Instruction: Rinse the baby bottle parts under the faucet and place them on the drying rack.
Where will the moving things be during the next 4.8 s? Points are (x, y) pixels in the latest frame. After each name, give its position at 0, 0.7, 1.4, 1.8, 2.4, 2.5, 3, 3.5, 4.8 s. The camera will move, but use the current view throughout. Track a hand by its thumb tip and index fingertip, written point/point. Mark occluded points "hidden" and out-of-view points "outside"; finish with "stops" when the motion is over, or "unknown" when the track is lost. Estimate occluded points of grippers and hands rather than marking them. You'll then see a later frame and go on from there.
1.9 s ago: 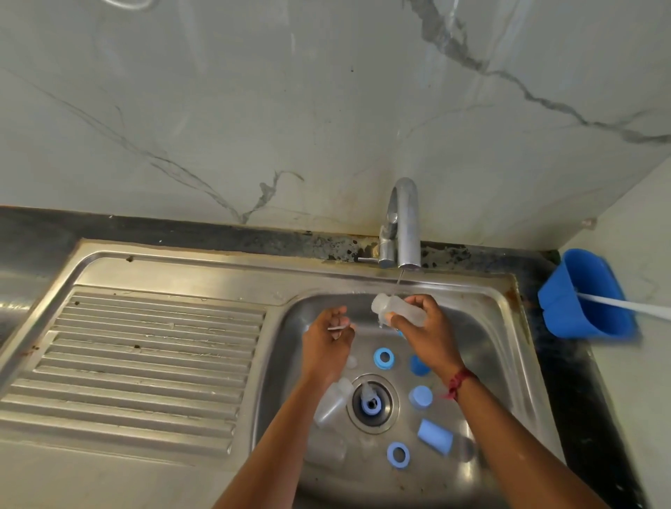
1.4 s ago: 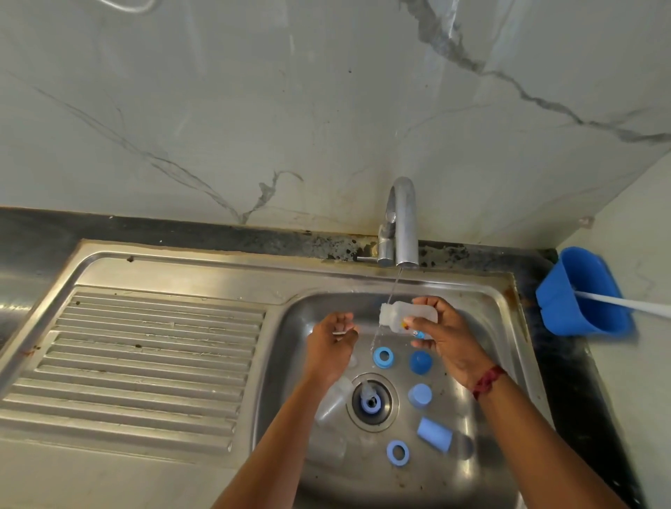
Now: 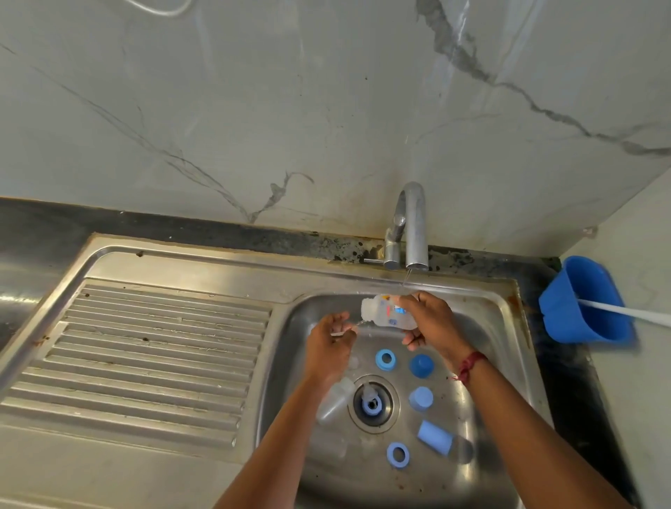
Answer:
clear baby bottle with colorful print: (390, 312) (384, 306) (383, 286) (399, 315) (410, 303) (389, 309) (400, 318) (403, 353) (246, 301)
left hand: (352, 328)/(347, 315) (358, 308)/(370, 316) (365, 296)/(393, 307) (355, 324)/(358, 328) (363, 310)/(365, 300) (363, 314)/(366, 303) (354, 324)/(357, 313) (358, 357)/(359, 343) (167, 307)/(171, 299)
right hand: (394, 297)/(396, 307) (395, 322)/(391, 282) (389, 301)/(391, 281) (390, 340)/(398, 300) (386, 321)/(411, 289) (377, 326)/(398, 292) (387, 337)/(406, 302) (394, 365)/(404, 333) (231, 319)/(236, 279)

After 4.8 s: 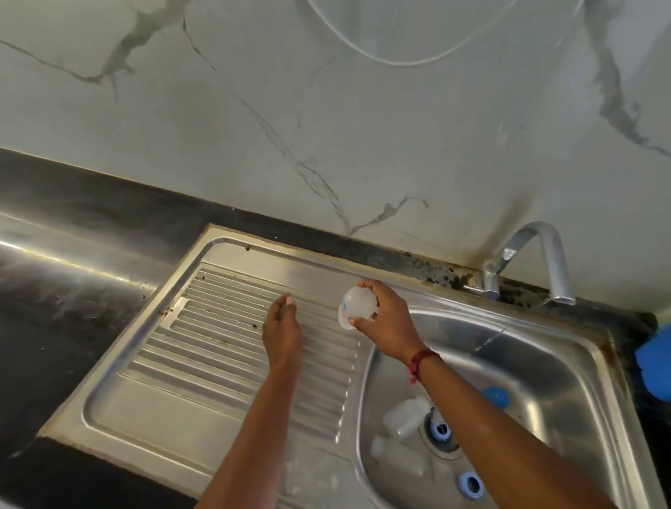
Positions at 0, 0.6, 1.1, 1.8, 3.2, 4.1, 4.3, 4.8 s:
clear baby bottle with colorful print: (358, 306) (330, 304) stops
clear bottle nipple: (434, 382) (434, 382) (434, 382) (434, 382) (476, 350) (484, 345) (482, 350) (483, 343)
left hand: (290, 300)/(291, 293) (278, 305)/(274, 297) (364, 332)/(368, 333) (416, 357)/(425, 366) (472, 351)/(484, 349) (470, 348)/(479, 338) (479, 350)/(490, 353) (483, 342)/(489, 351)
right hand: (349, 321)/(356, 284) (324, 321)/(330, 276) (400, 364)/(403, 327) (445, 390)/(445, 377) (470, 358)/(474, 346) (487, 344)/(479, 352) (490, 341)/(475, 354) (488, 336)/(490, 342)

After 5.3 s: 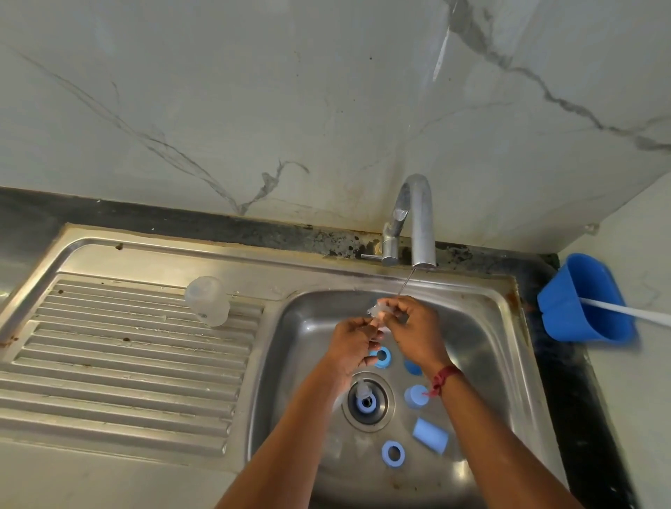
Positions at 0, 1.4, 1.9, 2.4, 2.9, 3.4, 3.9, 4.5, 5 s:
clear bottle nipple: (377, 313) (334, 370) (236, 340) (227, 340) stops
bright blue screw ring: (382, 357) (382, 357) (382, 357) (382, 357) (382, 357) (382, 357) (375, 348) (392, 317) (384, 310)
left hand: (376, 324)/(383, 328) (274, 386)/(285, 394) (119, 366)/(122, 366) (141, 355)/(145, 356) (301, 350)/(304, 356) (333, 356)/(339, 352) (327, 360)/(330, 355) (358, 324)/(359, 313) (382, 317)/(387, 307)
right hand: (380, 315)/(378, 303) (332, 378)/(333, 370) (231, 342)/(224, 337) (230, 346)/(223, 331) (350, 370)/(341, 363) (377, 365)/(376, 344) (373, 352)/(377, 338) (382, 332)/(390, 306) (391, 289)/(383, 333)

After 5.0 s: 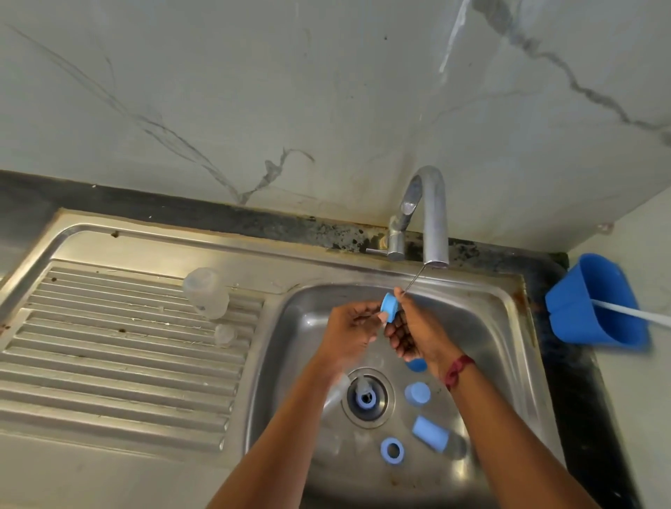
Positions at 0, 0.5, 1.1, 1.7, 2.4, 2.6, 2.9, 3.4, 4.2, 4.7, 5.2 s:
bright blue screw ring: (389, 307) (389, 312) (389, 309) (399, 310) (392, 309) (394, 303) (394, 291) (409, 297) (335, 367) (175, 356) (182, 328)
left hand: (387, 315)/(392, 304) (385, 293)/(393, 310) (383, 317)/(387, 307) (339, 319)/(347, 319) (323, 336)/(332, 335) (321, 331)/(329, 333) (317, 330)/(326, 334) (327, 337)/(335, 337) (264, 363)/(264, 383) (68, 348)/(85, 335) (65, 350)/(84, 340)
right hand: (397, 286)/(386, 331) (380, 326)/(387, 302) (399, 319)/(388, 301) (388, 325)/(400, 303) (391, 306)/(367, 305) (388, 302)/(367, 302) (397, 287)/(377, 278) (423, 299)/(409, 288) (326, 388)/(322, 362) (182, 369)/(160, 347) (184, 353)/(170, 338)

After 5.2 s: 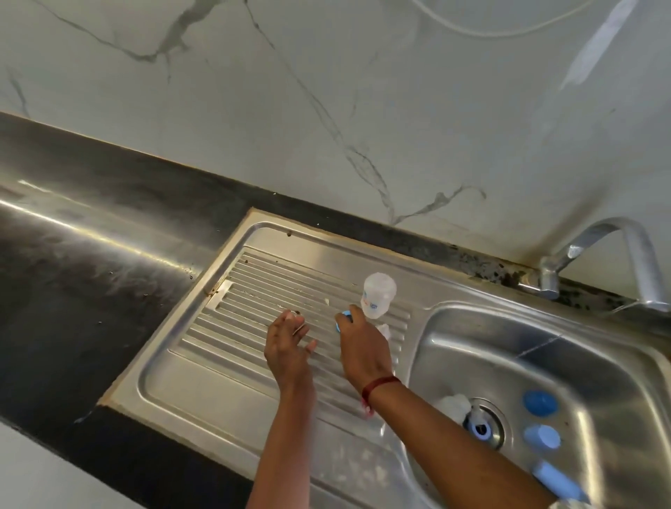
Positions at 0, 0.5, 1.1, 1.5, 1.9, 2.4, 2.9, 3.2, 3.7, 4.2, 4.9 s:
dark blue bottle cap: (540, 403) (540, 403) (540, 403) (538, 389) (541, 358) (550, 341) (546, 348) (551, 350) (553, 344) (546, 346) (544, 351)
left hand: (289, 316)/(293, 312) (424, 340)/(429, 348) (511, 383)/(523, 388) (496, 386)/(500, 384) (496, 367)/(504, 365) (533, 343)/(553, 343) (533, 328)/(532, 343) (514, 328)/(515, 335) (502, 349)/(508, 345) (495, 358)/(502, 354) (485, 364)/(493, 358)
right hand: (353, 341)/(342, 326) (454, 392)/(446, 375) (557, 407)/(546, 392) (535, 400)/(537, 382) (547, 359)/(539, 341) (546, 334)/(532, 339) (536, 364)/(543, 334) (538, 365)/(559, 343) (530, 354)/(549, 330) (523, 356)/(545, 335) (529, 362)/(546, 331)

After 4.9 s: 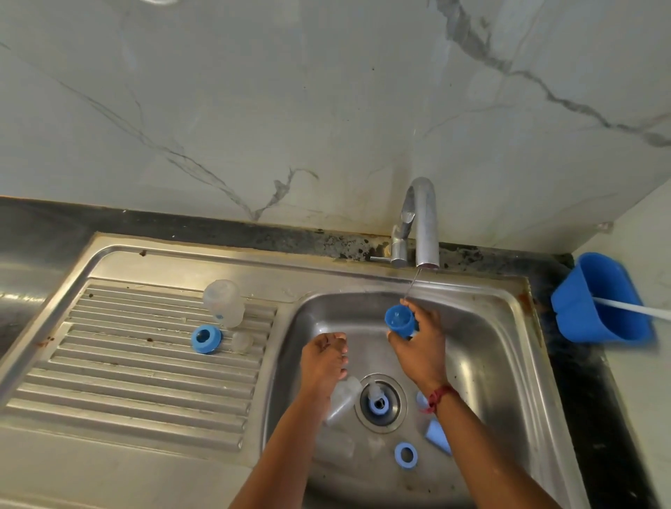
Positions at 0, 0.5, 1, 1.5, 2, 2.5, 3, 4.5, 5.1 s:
dark blue bottle cap: (401, 320) (403, 320) (402, 305) (405, 342) (358, 381) (220, 398) (206, 382) stops
plain clear baby bottle: (343, 400) (343, 400) (343, 400) (343, 400) (343, 400) (343, 400) (343, 400) (343, 400) (386, 334)
left hand: (343, 348)/(349, 340) (341, 353)/(347, 343) (324, 353)/(327, 361) (326, 379)/(328, 377) (273, 395)/(278, 395) (101, 373)/(108, 374) (111, 367)/(115, 367) (325, 374)/(328, 370) (349, 335)/(349, 335)
right hand: (390, 334)/(402, 299) (390, 332)/(397, 306) (383, 318)/(400, 294) (403, 361)/(404, 337) (348, 400)/(359, 369) (209, 418)/(213, 383) (199, 396)/(193, 355) (331, 377)/(344, 402) (373, 345)/(392, 332)

